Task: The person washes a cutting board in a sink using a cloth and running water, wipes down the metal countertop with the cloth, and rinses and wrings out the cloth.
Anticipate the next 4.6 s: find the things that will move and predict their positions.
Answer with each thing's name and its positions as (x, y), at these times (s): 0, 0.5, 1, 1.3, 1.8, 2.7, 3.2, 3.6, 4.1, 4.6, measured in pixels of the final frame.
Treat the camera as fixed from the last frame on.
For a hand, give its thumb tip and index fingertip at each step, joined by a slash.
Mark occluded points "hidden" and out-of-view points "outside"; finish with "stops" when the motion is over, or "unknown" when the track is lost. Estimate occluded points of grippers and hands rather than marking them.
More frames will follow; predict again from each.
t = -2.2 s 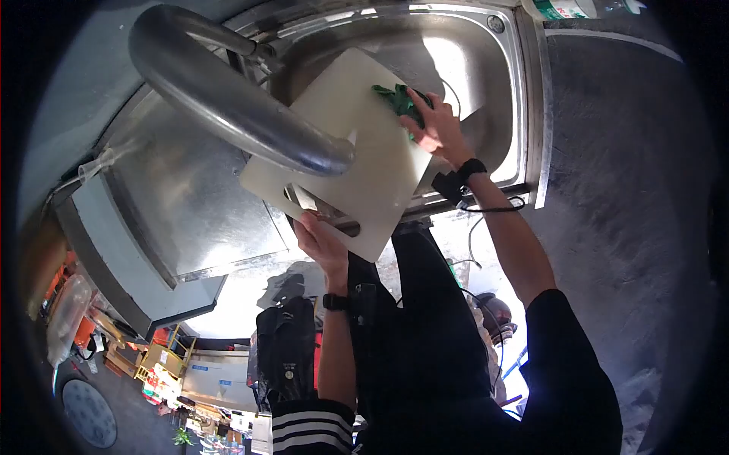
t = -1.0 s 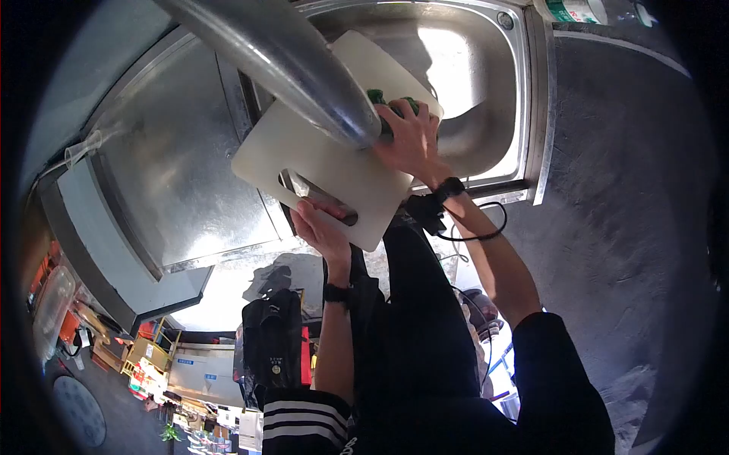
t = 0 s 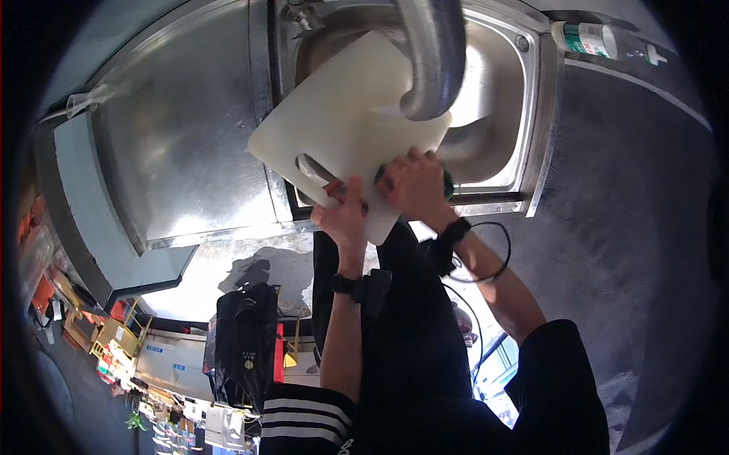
white cutting board: (347, 134) (346, 135) (348, 136) (347, 135) (348, 134) (409, 122) (399, 118) (382, 122) (350, 126) (357, 143)
green cloth: (412, 180) (422, 155) (402, 168) (401, 165) (393, 193) (388, 150) (370, 153) (432, 187) (381, 159) (306, 119)
left hand: (356, 177)/(345, 182) (354, 179)/(344, 182) (355, 180)/(342, 183) (355, 179)/(344, 183) (355, 175)/(346, 178) (355, 173)/(341, 176) (349, 176)/(333, 177) (359, 176)/(347, 178) (356, 175)/(327, 170) (348, 174)/(334, 164)
right hand: (385, 181)/(394, 176) (394, 155)/(402, 153) (392, 173)/(391, 164) (393, 163)/(394, 159) (386, 198)/(386, 193) (350, 186)/(362, 175) (315, 166)/(327, 150) (384, 206)/(390, 197) (377, 164)/(378, 154) (278, 126)/(271, 117)

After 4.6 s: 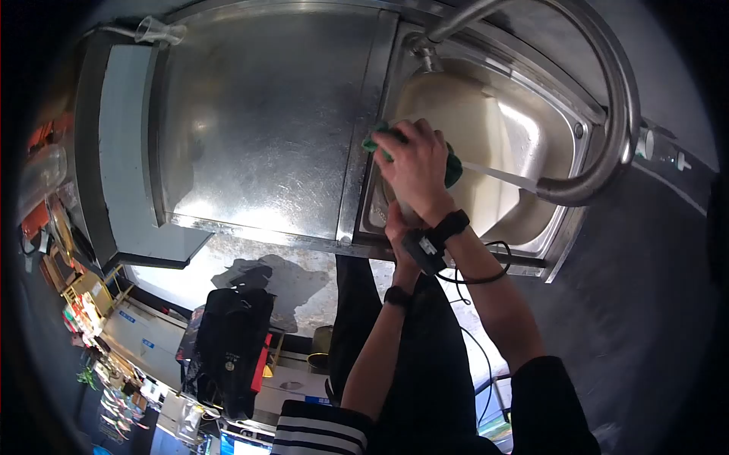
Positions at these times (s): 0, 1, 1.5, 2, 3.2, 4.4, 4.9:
white cutting board: (439, 188) (439, 178) (434, 184) (444, 190) (439, 171) (439, 174) (439, 181)
green cloth: (412, 154) (411, 146) (446, 123) (400, 156) (401, 175) (411, 178) (450, 133)
right hand: (382, 149)/(379, 139) (408, 131)/(412, 127) (435, 134)/(451, 121) (393, 158)/(393, 141) (389, 175)/(389, 165) (395, 185)/(393, 168) (447, 128)/(453, 110)

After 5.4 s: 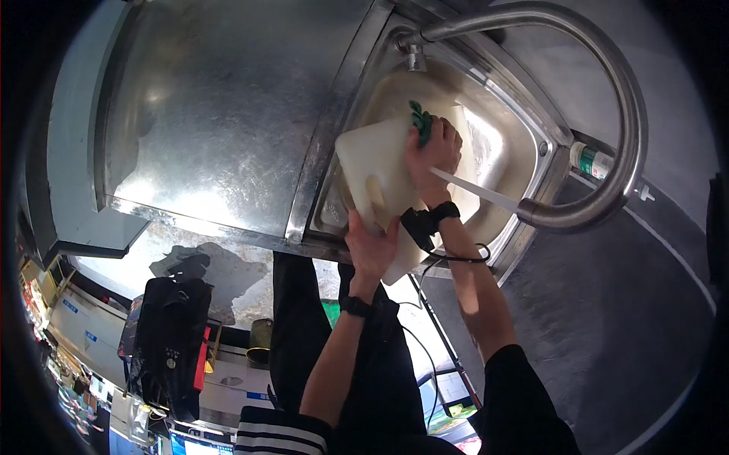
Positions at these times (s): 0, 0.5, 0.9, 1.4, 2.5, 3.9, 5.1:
white cutting board: (401, 184) (400, 185) (412, 178) (417, 172) (417, 171) (482, 190) (404, 181)
green cloth: (421, 123) (434, 116) (402, 189) (402, 176) (413, 239) (469, 251) (397, 217)
left hand: (397, 218)/(373, 212) (396, 216)/(374, 212) (370, 212)/(375, 216) (369, 187)/(371, 193) (372, 184)/(376, 191) (460, 167)/(451, 202) (355, 216)/(359, 257)
right hand: (416, 129)/(434, 117) (433, 120)/(443, 103) (401, 205)/(402, 179) (391, 182)/(392, 163) (410, 238)/(412, 225) (470, 251)/(479, 242) (397, 228)/(402, 209)

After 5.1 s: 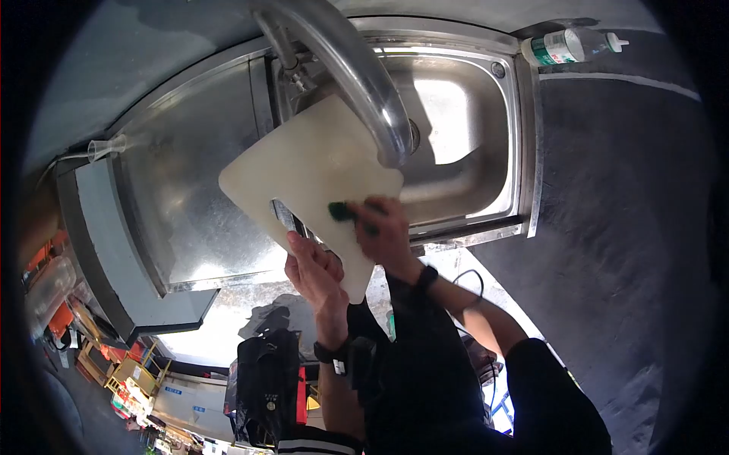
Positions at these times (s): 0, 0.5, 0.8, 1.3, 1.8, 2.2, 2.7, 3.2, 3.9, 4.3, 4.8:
white cutting board: (317, 188) (317, 204) (321, 222) (365, 172) (366, 156) (396, 177) (321, 215) (307, 210) (358, 173) (377, 164) (377, 164)
green cloth: (353, 214) (394, 198) (481, 221) (522, 265) (539, 280) (528, 294) (528, 260) (520, 243) (355, 186) (395, 187) (431, 172)
left hand: (286, 232)/(310, 261) (289, 252)/(327, 252) (247, 283)/(307, 306) (305, 275)/(295, 255) (325, 198)/(310, 206) (357, 214)/(344, 205) (224, 265)/(285, 291) (229, 267)/(278, 300) (315, 246)/(302, 238) (388, 162)/(391, 155) (426, 166)/(427, 174)
right hand: (360, 223)/(352, 205) (394, 186)/(392, 169) (487, 211)/(487, 192) (530, 254)/(536, 238) (549, 276)/(553, 258) (538, 288)/(541, 271) (547, 250)/(545, 234) (549, 218)/(535, 214) (368, 152)/(357, 133) (398, 161)/(390, 156) (434, 159)/(445, 167)

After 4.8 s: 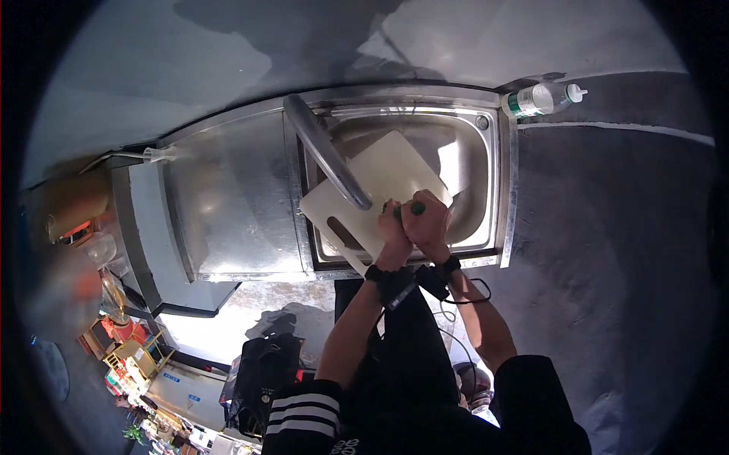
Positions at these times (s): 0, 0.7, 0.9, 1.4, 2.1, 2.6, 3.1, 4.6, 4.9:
green cloth: (407, 210) (344, 266) (280, 258) (233, 203) (185, 180) (155, 197) (180, 248) (118, 260) (118, 260)
clear plastic measuring cup: (158, 155) (158, 155) (158, 155) (158, 155) (158, 155) (158, 155) (158, 155) (97, 230) (101, 234)
left hand: (406, 205)/(408, 211) (295, 257)/(295, 242) (227, 290)/(230, 288) (226, 277)/(234, 279) (214, 280)/(230, 279) (210, 281)/(224, 277) (223, 281)/(236, 277) (212, 280)/(222, 276) (211, 280)/(222, 276)
right hand: (405, 202)/(414, 208) (347, 268)/(343, 254) (274, 251)/(286, 235) (226, 234)/(223, 210) (181, 200)/(179, 186) (156, 208)/(152, 197) (178, 261)/(168, 251) (103, 247)/(99, 233) (122, 234)/(113, 215)

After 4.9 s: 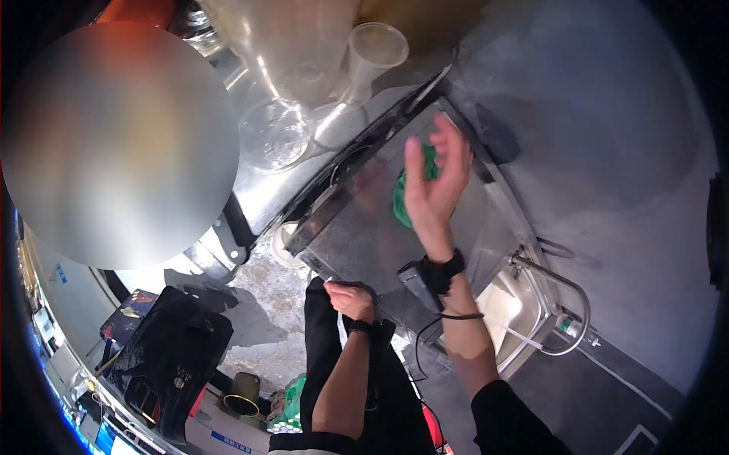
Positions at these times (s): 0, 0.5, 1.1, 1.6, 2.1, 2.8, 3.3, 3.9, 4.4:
green cloth: (410, 191) (434, 184) (494, 215) (494, 229) (488, 123) (525, 226) (486, 155) (506, 315) (514, 330)
left hand: (331, 282)/(332, 281) (333, 283)/(327, 285) (327, 279)/(313, 281) (326, 281)/(305, 280) (326, 283)/(322, 288) (332, 284)/(315, 284) (330, 279)/(327, 288) (332, 280)/(309, 282) (506, 333)/(504, 324)
right hand: (405, 146)/(439, 116) (403, 195)/(426, 173) (466, 211)/(482, 202) (482, 237)/(488, 229) (464, 119)/(466, 107) (511, 215)/(523, 205) (460, 144)/(468, 131) (524, 307)/(512, 307) (518, 326)/(514, 323)

